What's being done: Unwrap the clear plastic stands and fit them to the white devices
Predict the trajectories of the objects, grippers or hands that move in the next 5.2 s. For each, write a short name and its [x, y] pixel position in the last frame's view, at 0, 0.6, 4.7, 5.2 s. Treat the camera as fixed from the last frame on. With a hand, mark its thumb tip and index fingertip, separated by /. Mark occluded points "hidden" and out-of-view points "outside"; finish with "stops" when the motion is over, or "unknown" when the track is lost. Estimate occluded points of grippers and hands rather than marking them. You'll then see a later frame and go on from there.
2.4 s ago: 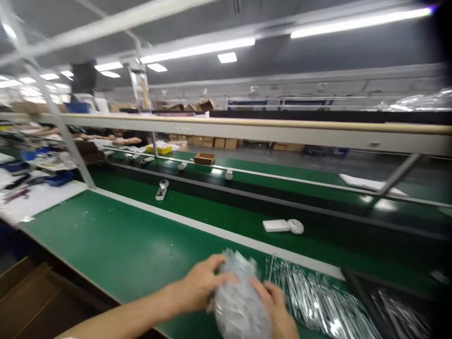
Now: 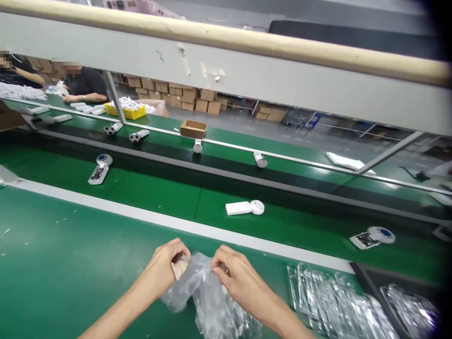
white device with round head: [245, 207] [245, 207] [133, 170] [117, 190]
left hand: [187, 261]/[189, 267] [180, 276]/[186, 281] [138, 161]/[133, 155] [108, 176]/[119, 179]
right hand: [219, 269]/[216, 279] [222, 288]/[216, 297] unknown

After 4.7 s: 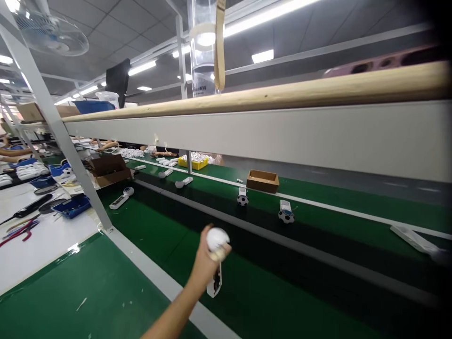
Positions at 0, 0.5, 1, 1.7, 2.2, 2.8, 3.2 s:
white device with round head: [216, 256] outside outside outside outside [274, 288] [274, 288]
left hand: [226, 245]/[214, 228] [206, 294]/[210, 287] [233, 325]/[233, 308] outside outside [351, 317]/[321, 285] outside/[377, 334]

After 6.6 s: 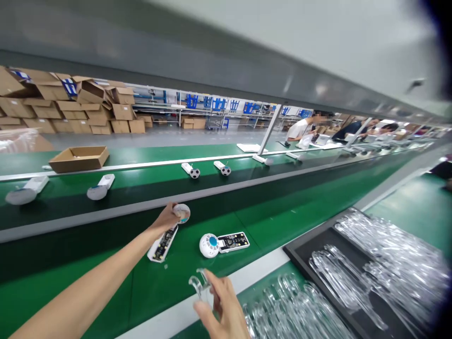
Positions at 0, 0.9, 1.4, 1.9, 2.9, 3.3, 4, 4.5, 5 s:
white device with round head: [223, 244] [223, 244] [223, 244] [223, 244] outside outside outside [61, 305] [21, 287]
clear plastic stand: hidden hidden hidden hidden [118, 327] [95, 327] outside [100, 311] [26, 302]
left hand: [188, 210]/[182, 207] outside/[76, 326] unknown
right hand: [197, 293]/[203, 265] outside outside outside outside outside [103, 335]/outside [99, 320]/outside outside

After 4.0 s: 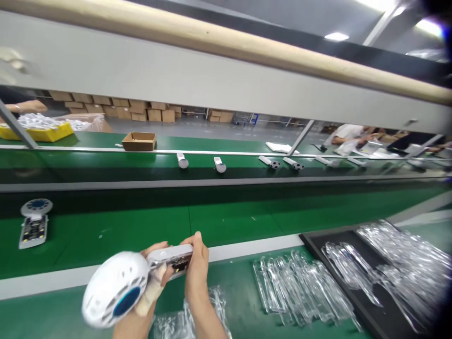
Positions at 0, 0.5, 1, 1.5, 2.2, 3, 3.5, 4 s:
bunch of wrapped clear plastic stands: [187, 320] [187, 320] [187, 320] [187, 320] [187, 320] [187, 320] [187, 320] outside
white device with round head: [138, 278] [147, 231] [122, 217] stops
clear plastic stand: [170, 260] [166, 242] [128, 225] stops
clear plastic wrapper: hidden [203, 330] [202, 337] outside outside outside outside hidden
clear plastic stand: hidden hidden outside outside outside hidden hidden [114, 333]
left hand: [168, 259]/[162, 246] [159, 223]/[157, 223] [124, 323]/[135, 308] [105, 331]/[110, 334] outside outside outside outside
right hand: [201, 233]/[183, 249] [185, 234]/[177, 244] [208, 316]/[200, 284] [208, 308]/[200, 307] [212, 315]/[205, 328] [218, 321]/outside outside outside/[178, 311]

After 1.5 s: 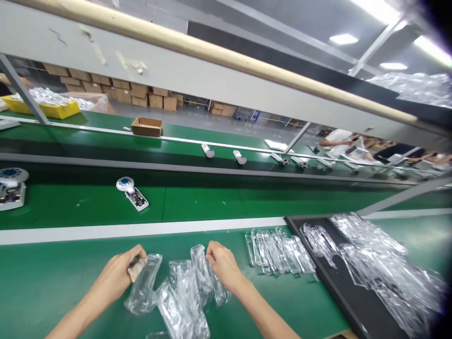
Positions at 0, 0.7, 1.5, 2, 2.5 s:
bunch of wrapped clear plastic stands: [182, 299] [182, 299] [182, 299] [182, 299] [178, 311]
clear plastic wrapper: [143, 283] [159, 289] [178, 332] outside outside
clear plastic wrapper: [208, 273] [217, 267] [229, 261] [199, 272] hidden
clear plastic stand: [145, 282] [156, 265] hidden hidden [145, 265]
left hand: [141, 260]/[144, 263] [139, 269]/[138, 271] [177, 277]/[176, 285] [182, 296]/[180, 303] [150, 315]/[149, 288]
right hand: [212, 256]/[206, 256] [220, 250]/[215, 257] [229, 242]/[227, 252] [200, 253]/[197, 259] [184, 286]/[189, 258]

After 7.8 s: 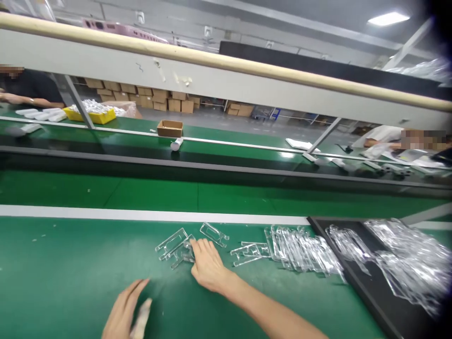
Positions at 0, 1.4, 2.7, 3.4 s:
bunch of wrapped clear plastic stands: [189, 250] [189, 249] [271, 271] [248, 256]
clear plastic stand: [214, 234] [214, 234] [221, 241] [203, 260]
right hand: [199, 265]/[192, 243] [187, 262]/[189, 250] [267, 280]/[263, 266] [251, 269]/[243, 249]

